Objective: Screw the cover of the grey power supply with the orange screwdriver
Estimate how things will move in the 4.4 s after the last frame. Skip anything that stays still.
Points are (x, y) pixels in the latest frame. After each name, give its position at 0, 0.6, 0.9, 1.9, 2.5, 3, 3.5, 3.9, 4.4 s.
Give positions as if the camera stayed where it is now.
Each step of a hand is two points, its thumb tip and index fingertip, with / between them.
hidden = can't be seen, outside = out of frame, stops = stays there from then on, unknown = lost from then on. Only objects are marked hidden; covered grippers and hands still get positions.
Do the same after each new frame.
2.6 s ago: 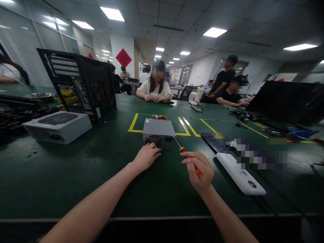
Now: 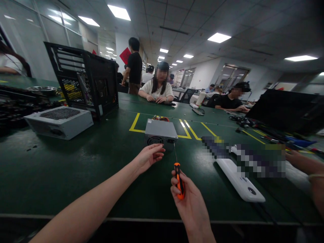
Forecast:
orange and black screwdriver: (178, 173) (179, 167) (179, 167) (183, 164) (195, 142) (186, 150) (192, 149) (188, 150) (189, 149)
right hand: (179, 174)/(178, 170) (180, 168)/(180, 165) (180, 168)/(180, 165) (186, 166)/(189, 161) (196, 144)/(203, 136) (186, 152)/(189, 145) (192, 151)/(197, 149) (187, 153)/(190, 152) (189, 152)/(191, 152)

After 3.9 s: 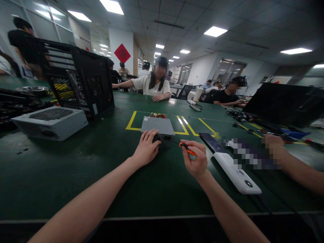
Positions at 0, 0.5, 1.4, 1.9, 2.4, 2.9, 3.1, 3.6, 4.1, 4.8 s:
left hand: (157, 147)/(162, 143) (157, 147)/(162, 143) (157, 147)/(161, 143) (157, 147)/(161, 143) (158, 146)/(162, 142) (165, 150)/(171, 145) (165, 150)/(171, 144) (165, 149)/(171, 143) (164, 148)/(172, 142) (164, 148)/(173, 141)
right hand: (183, 149)/(187, 148) (186, 148)/(187, 148) (184, 149)/(186, 148) (183, 150)/(187, 145) (186, 149)/(188, 144) (186, 147)/(189, 141) (186, 147)/(190, 141) (186, 148)/(190, 142) (187, 146)/(194, 140) (188, 147)/(193, 138)

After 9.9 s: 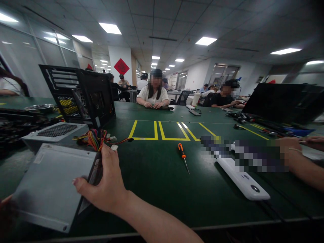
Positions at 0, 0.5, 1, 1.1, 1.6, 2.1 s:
grey power supply with coloured wires: (57, 186) (84, 185) (127, 176) (134, 171) (138, 167) (144, 161)
orange and black screwdriver: (183, 155) (183, 155) (183, 155) (183, 155) (178, 146) (166, 150)
right hand: (74, 182)/(97, 144) (114, 169)/(122, 152) (155, 163)/(150, 160) (163, 154)/(164, 149) (179, 149)/(177, 147) (161, 153)/(166, 158)

